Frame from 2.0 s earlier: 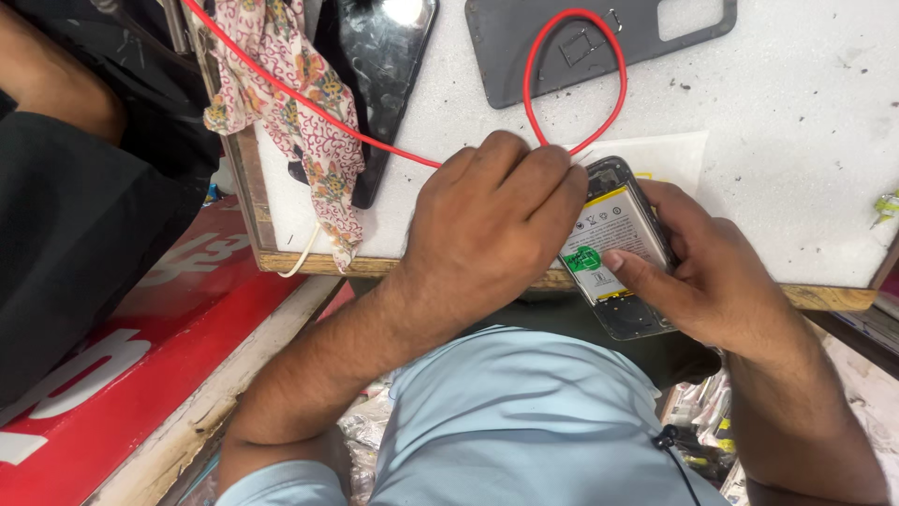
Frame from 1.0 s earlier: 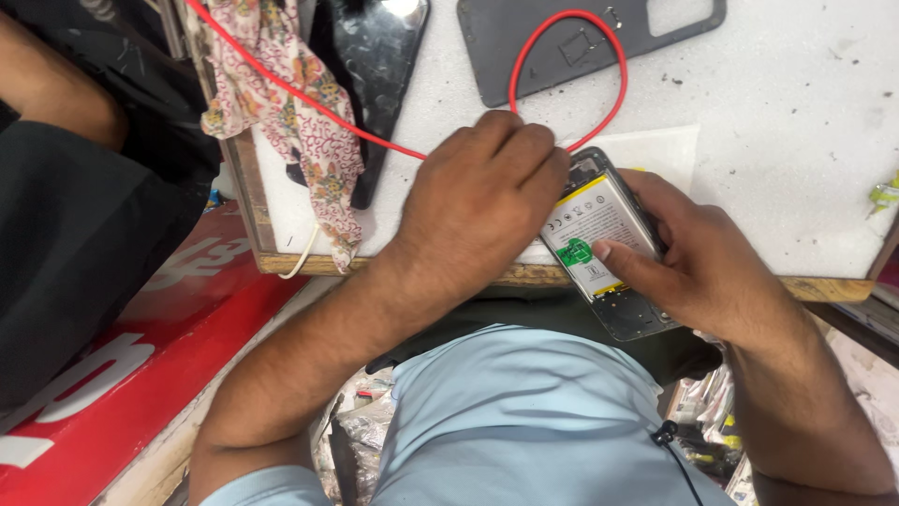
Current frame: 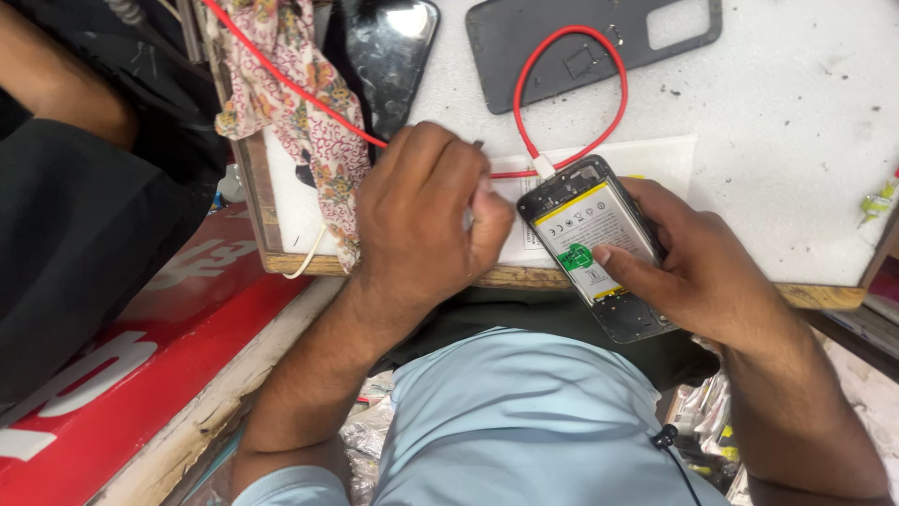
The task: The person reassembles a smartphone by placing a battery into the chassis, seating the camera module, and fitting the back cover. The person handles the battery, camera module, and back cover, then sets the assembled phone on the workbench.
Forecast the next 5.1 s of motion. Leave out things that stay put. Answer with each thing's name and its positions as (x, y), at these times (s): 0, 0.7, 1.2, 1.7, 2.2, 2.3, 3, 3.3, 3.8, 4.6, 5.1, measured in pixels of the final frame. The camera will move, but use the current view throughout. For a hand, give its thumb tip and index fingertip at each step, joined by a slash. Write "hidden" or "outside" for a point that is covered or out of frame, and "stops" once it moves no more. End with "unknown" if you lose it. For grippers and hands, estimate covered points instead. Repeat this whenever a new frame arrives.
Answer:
opened smartphone with exposed battery: (601, 249) (668, 254) (683, 255) (657, 393) (596, 201) (586, 209) (616, 210) (628, 201) (651, 204) (629, 198) (633, 198)
red charging cable: (362, 135) (392, 162) (385, 152) (175, 249) (285, 168) (300, 163) (305, 161) (304, 169) (307, 184) (307, 160) (304, 184)
small flat metal blade: (476, 145) (382, 174) (417, 187) (444, 184) stops
left hand: (483, 178)/(477, 167) (366, 191)/(362, 175) (468, 274)/(471, 235) (501, 375)/(508, 347) (545, 282)/(527, 212) (563, 298)/(515, 182) (576, 285)/(550, 175) (583, 275)/(568, 173) (596, 283)/(579, 165) (564, 246)/(574, 191) (568, 250)/(568, 198)
right hand: (598, 255)/(598, 194) (676, 263)/(661, 186) (700, 262)/(671, 180) (694, 258)/(615, 231) (619, 257)/(593, 229) (609, 265)/(585, 240) (649, 255)/(602, 248) (653, 246)/(612, 247) (639, 238)/(622, 226) (666, 240)/(630, 235) (673, 254)/(631, 225)

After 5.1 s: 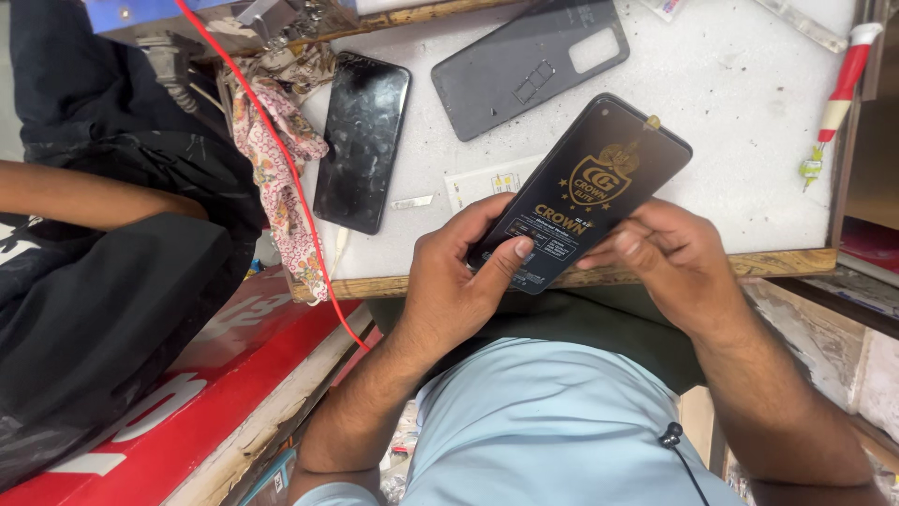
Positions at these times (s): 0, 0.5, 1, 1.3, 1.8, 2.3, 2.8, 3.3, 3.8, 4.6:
opened smartphone with exposed battery: (582, 193) (601, 184) (634, 152) (620, 156) (628, 162) (629, 170) (554, 159) (549, 198) (557, 203) (568, 203)
red charging cable: (308, 211) (314, 201) (294, 209) (310, 208) (311, 208) (311, 210) (296, 202) (257, 220) stops
left hand: (529, 242)/(525, 199) (526, 249)/(514, 194) (516, 260)/(512, 240) (515, 272)/(500, 241) (517, 256)/(532, 253) (517, 249)/(524, 257) (487, 225)/(484, 197) (502, 257)/(509, 228) (522, 263)/(520, 204) (531, 57)/(514, 42)
right hand: (626, 237)/(591, 219) (580, 246)/(579, 214) (610, 217)/(609, 183) (610, 212)/(599, 184) (606, 222)/(603, 192) (595, 232)/(601, 205) (637, 202)/(648, 141) (655, 216)/(632, 182) (600, 241)/(605, 195) (739, 207)/(720, 201)

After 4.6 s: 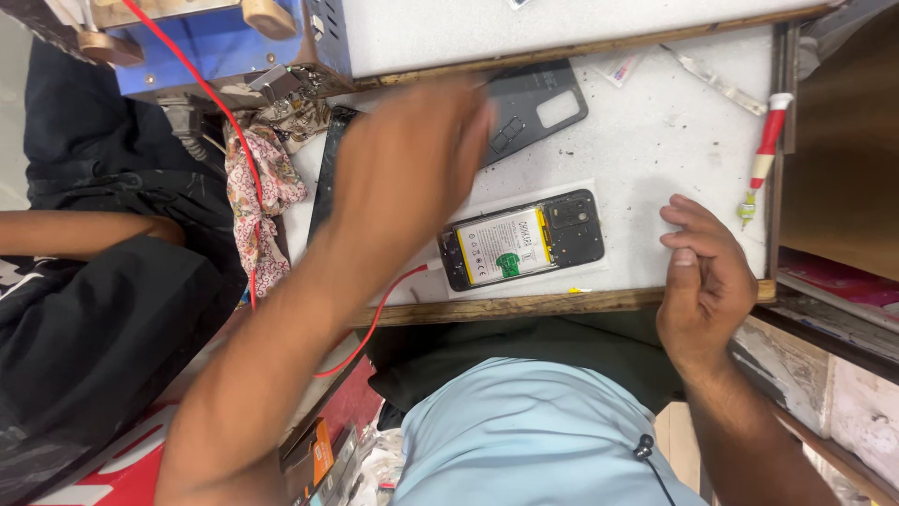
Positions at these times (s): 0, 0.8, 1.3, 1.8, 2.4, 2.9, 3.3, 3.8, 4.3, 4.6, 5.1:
small black camera module cover: hidden (537, 232) (575, 214) (563, 215) (561, 217) (564, 220) stops
left hand: (488, 120)/(472, 107) (521, 237)/(528, 219) (564, 218)/(564, 207) (523, 260)/(548, 217) (525, 256)/(544, 222) (526, 254)/(546, 224) (528, 255)/(545, 223) (531, 255)/(545, 223) (530, 257)/(544, 228) (534, 259)/(545, 229) (543, 256)/(552, 224)
right hand: (683, 243)/(667, 238) (640, 247)/(631, 240) (601, 249)/(594, 227) (591, 251)/(582, 224) (590, 252)/(584, 227) (591, 251)/(584, 230) (594, 252)/(585, 231) (594, 252)/(586, 229) (586, 254)/(579, 234) (590, 251)/(580, 233) (594, 252)/(583, 233)

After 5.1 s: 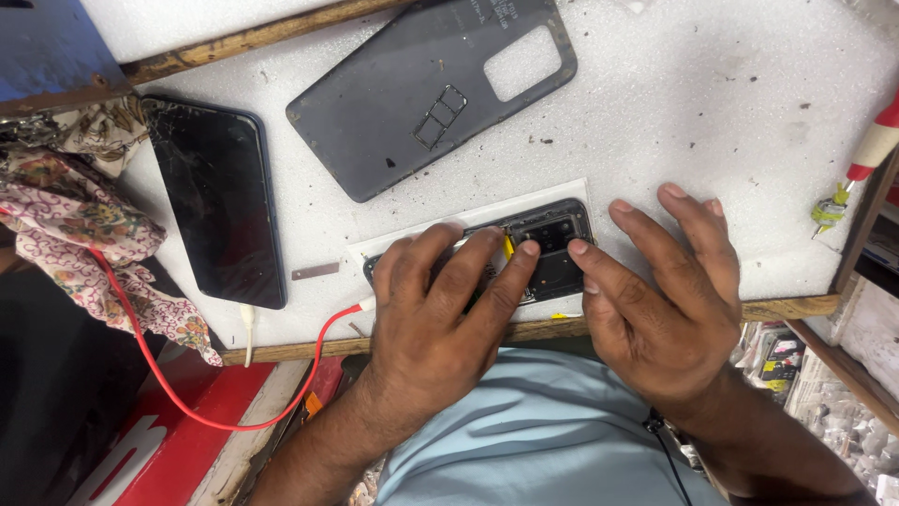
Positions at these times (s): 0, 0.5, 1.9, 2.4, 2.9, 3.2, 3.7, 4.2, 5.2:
small black camera module cover: (551, 236) (552, 235) (557, 238) (559, 239) (563, 240) (559, 247) (555, 256) (533, 323) (560, 402)
left hand: (519, 289)/(530, 252) (518, 290)/(531, 248) (546, 283)/(532, 238) (544, 278)/(530, 234) (551, 291)/(539, 240) (552, 298)/(530, 242) (546, 282)/(530, 243) (529, 286)/(523, 256) (532, 408)/(557, 382)
right hand: (592, 275)/(577, 250) (594, 274)/(580, 247) (597, 273)/(576, 248) (589, 277)/(568, 253) (582, 280)/(580, 252) (605, 276)/(627, 241) (613, 271)/(616, 244) (590, 282)/(603, 247) (575, 413)/(577, 361)

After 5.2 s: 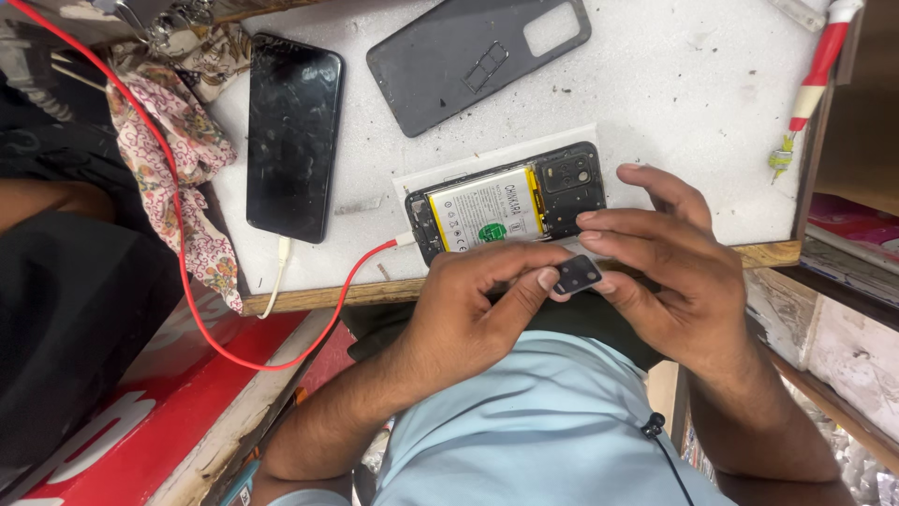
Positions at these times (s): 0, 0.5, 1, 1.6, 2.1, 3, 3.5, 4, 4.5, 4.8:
small black camera module cover: (576, 274) (571, 286) (575, 288) (580, 291) (585, 251) (577, 157) stops
left hand: (553, 276)/(573, 256) (551, 288)/(556, 287) (552, 316)/(548, 320) (575, 319)/(559, 286) (586, 276)/(576, 228) (571, 178)/(566, 146) (576, 171)/(569, 142) (565, 170)/(573, 130) stops
right hand: (588, 285)/(590, 239) (568, 303)/(574, 266) (569, 309)/(560, 299) (596, 314)/(617, 256) (598, 267)/(633, 225) (594, 197)/(596, 165) (592, 200)/(592, 171) (595, 195)/(592, 166) stops

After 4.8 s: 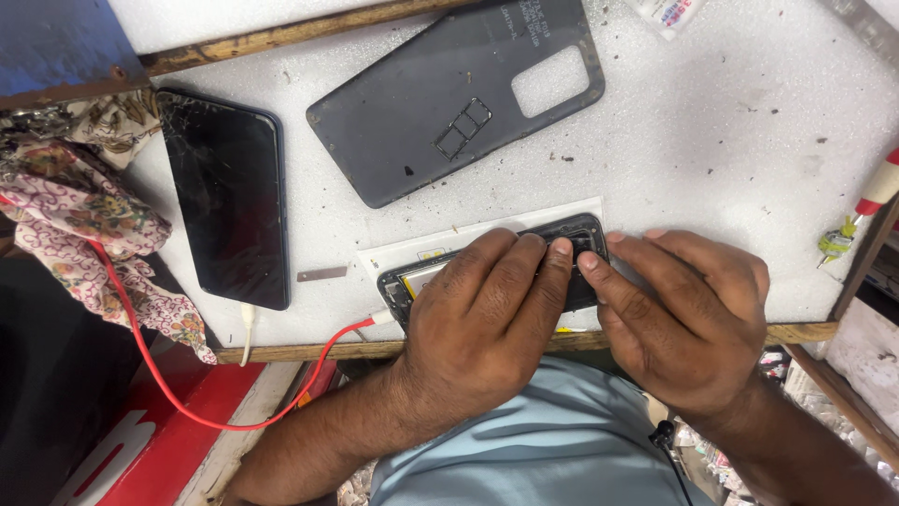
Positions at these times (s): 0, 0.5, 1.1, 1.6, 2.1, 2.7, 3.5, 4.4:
small black camera module cover: (579, 245) (564, 250) stops
left hand: (560, 274)/(562, 235) (530, 285)/(539, 247) (518, 301)/(528, 257) (523, 293)/(531, 254) (526, 292)/(534, 251) (522, 297)/(530, 255) (519, 294)/(537, 258) (515, 303)/(535, 261)

